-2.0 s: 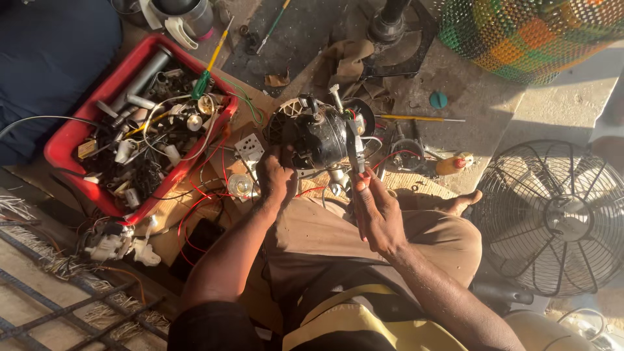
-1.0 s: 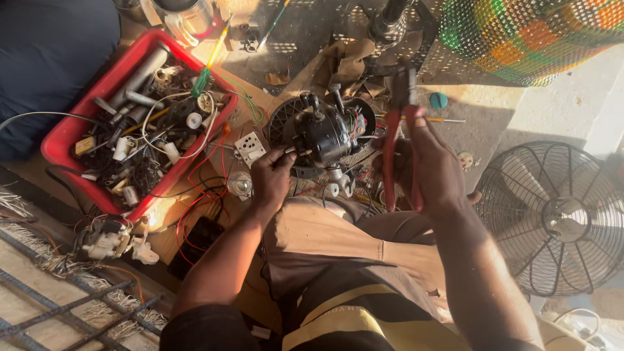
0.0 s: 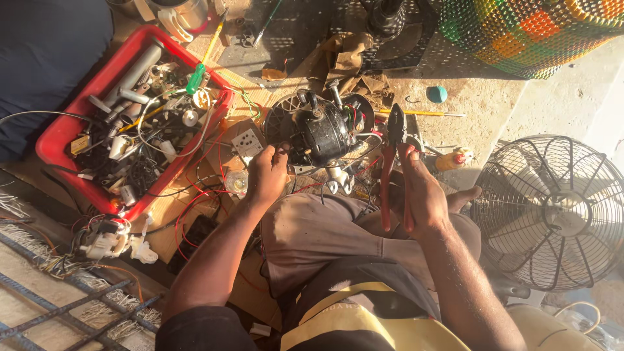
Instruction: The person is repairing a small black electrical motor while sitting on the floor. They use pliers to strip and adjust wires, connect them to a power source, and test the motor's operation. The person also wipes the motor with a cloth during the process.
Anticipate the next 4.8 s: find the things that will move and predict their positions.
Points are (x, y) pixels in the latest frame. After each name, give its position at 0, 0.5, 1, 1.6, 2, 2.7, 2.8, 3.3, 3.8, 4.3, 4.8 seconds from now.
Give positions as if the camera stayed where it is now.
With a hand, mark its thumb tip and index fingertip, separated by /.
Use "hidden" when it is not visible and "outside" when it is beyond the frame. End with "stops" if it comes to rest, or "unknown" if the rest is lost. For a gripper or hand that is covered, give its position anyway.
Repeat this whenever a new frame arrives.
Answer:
black electric fan motor: (325, 131) (328, 138) (327, 138) (325, 137) (323, 132) (320, 133) (321, 132) (326, 126) (311, 126) (307, 118) (313, 124)
red-handled pliers: (397, 161) (360, 204) (389, 188) (400, 149) (410, 169) (420, 202) (419, 202) (413, 188) (335, 209) (347, 179) (394, 208)
left hand: (286, 145)/(284, 154) (295, 153)/(295, 155) (291, 155)/(294, 155) (290, 150)/(286, 149) (287, 151)/(286, 150) (280, 138)/(281, 142) (281, 136)/(284, 138) (350, 130)/(318, 80) (316, 83)/(288, 89) (304, 78)/(280, 88) (293, 105)/(275, 116)
right hand: (416, 155)/(392, 150) (394, 189)/(370, 189) (417, 182)/(389, 181) (418, 141)/(394, 142) (427, 160)/(404, 166) (433, 192)/(418, 211) (432, 192)/(417, 203) (403, 206)/(402, 191) (352, 230)/(348, 202) (339, 208)/(335, 183) (405, 242)/(400, 234)

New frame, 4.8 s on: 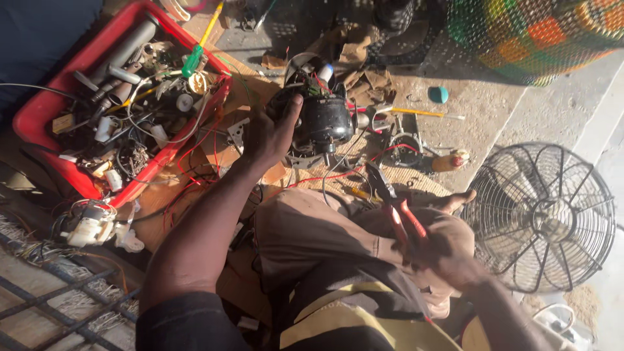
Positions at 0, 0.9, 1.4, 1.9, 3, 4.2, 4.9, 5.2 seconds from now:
black electric fan motor: (320, 119) (327, 118) (324, 116) (321, 112) (324, 98) (339, 94) stops
red-handled pliers: (398, 210) (370, 206) (366, 201) (371, 197) (421, 260) hidden hidden hidden
left hand: (301, 98)/(280, 109) (351, 136)/(321, 95) (349, 133)/(317, 91) (346, 130)/(315, 90) (357, 112)/(309, 63) (370, 108)/(324, 67) (373, 110)/(327, 68) (371, 112)/(329, 70)
right hand: (407, 245)/(402, 236) (377, 246)/(377, 237) (368, 236)/(382, 244) (375, 236)/(373, 241) (443, 286)/(438, 281) (361, 131)/(355, 141) (355, 143)/(356, 137) (366, 138)/(358, 146)

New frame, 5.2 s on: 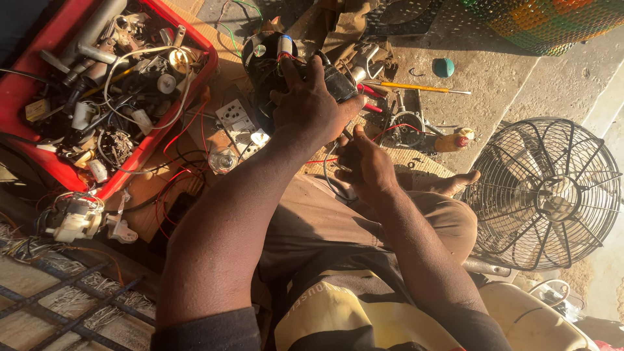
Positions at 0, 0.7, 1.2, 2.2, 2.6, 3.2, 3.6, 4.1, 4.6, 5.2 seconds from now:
black electric fan motor: (328, 85) (328, 85) (329, 85) (330, 86) (330, 85) (330, 85) (330, 86) (330, 86) (316, 93) (320, 92)
left hand: (362, 103)/(312, 54) (363, 103)/(311, 53) (363, 102)/(311, 52) (364, 104)/(312, 55) (365, 103)/(312, 53) (365, 104)/(312, 54) (364, 105)/(312, 55) (364, 106)/(313, 54) (356, 113)/(305, 59) (356, 115)/(307, 61)
right hand: (357, 131)/(348, 140) (355, 131)/(346, 137) (342, 142)/(351, 135) (355, 129)/(345, 139) (342, 142)/(350, 130) (349, 136)/(345, 135) (344, 141)/(352, 135) (363, 130)/(352, 140) (339, 144)/(342, 141) (343, 141)/(342, 145)

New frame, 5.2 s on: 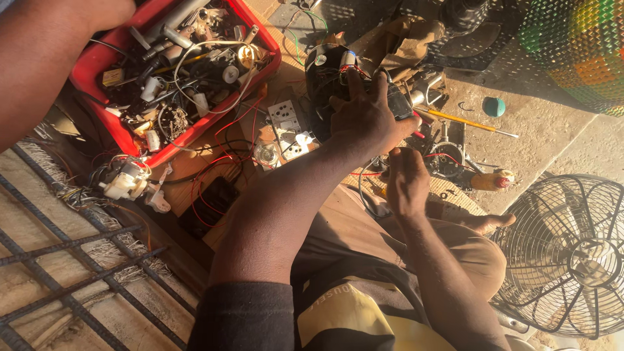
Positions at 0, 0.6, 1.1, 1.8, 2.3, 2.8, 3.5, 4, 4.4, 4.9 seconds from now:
black electric fan motor: (384, 100) (395, 103) (396, 104) (393, 104) (396, 103) (397, 103) (381, 106) (379, 101) (385, 95) (385, 91)
red-handled pliers: hidden hidden hidden hidden hidden hidden (441, 292) (543, 256) (592, 187) (446, 148)
left hand: (416, 128)/(378, 69) (424, 128)/(384, 71) (427, 127)/(387, 70) (424, 127)/(385, 71) (426, 128)/(387, 71) (428, 127)/(386, 70) (413, 124)/(364, 68) (401, 113)/(357, 64) (418, 103)/(361, 61) (417, 97)/(362, 63)
right hand: (394, 151)/(390, 155) (402, 146)/(396, 157) (408, 148)/(396, 153) (408, 148)/(398, 153) (405, 154)/(402, 150) (397, 157)/(394, 152) (448, 322)/(456, 316) (551, 323)/(542, 283) (545, 208)/(578, 188) (420, 143)/(426, 134)

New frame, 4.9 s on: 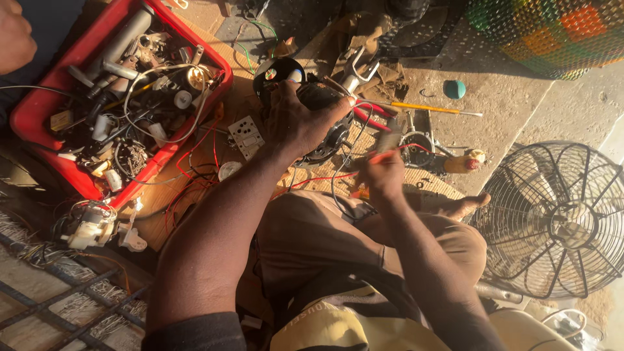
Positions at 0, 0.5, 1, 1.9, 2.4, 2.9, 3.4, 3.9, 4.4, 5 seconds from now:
black electric fan motor: (318, 105) (307, 105) (316, 121) (318, 115) stops
red-handled pliers: (383, 156) (430, 237) (474, 313) stops
left hand: (348, 108)/(292, 79) (339, 114)/(292, 85) (352, 130)/(298, 99) (354, 127)/(300, 94) (355, 127)/(301, 94) (356, 126)/(302, 91) (357, 128)/(303, 93) (359, 127)/(303, 91) (357, 128)/(303, 92) (353, 130)/(298, 93)
right hand: (366, 150)/(371, 139) (416, 252)/(420, 229) (358, 176)/(365, 168) (347, 146)/(342, 159) (342, 157)/(341, 157) (351, 148)/(341, 162) (340, 164)/(348, 154) (355, 151)/(347, 158) (342, 161)/(343, 160) (340, 164)/(344, 159)

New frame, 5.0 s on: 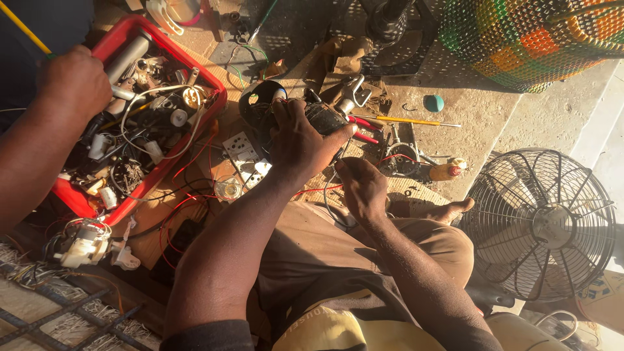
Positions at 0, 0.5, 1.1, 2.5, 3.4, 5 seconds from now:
black electric fan motor: (320, 122) (319, 117) (322, 117) (324, 128) (358, 126) (324, 143)
left hand: (351, 132)/(298, 101) (353, 126)/(300, 93) (357, 123)/(302, 91) (328, 156)/(321, 102) (366, 155)/(362, 129) (355, 149)/(332, 129)
right hand: (340, 167)/(343, 163) (345, 148)/(335, 158) (347, 137)/(334, 148) (315, 171)/(305, 185) (316, 195)/(302, 189) unknown

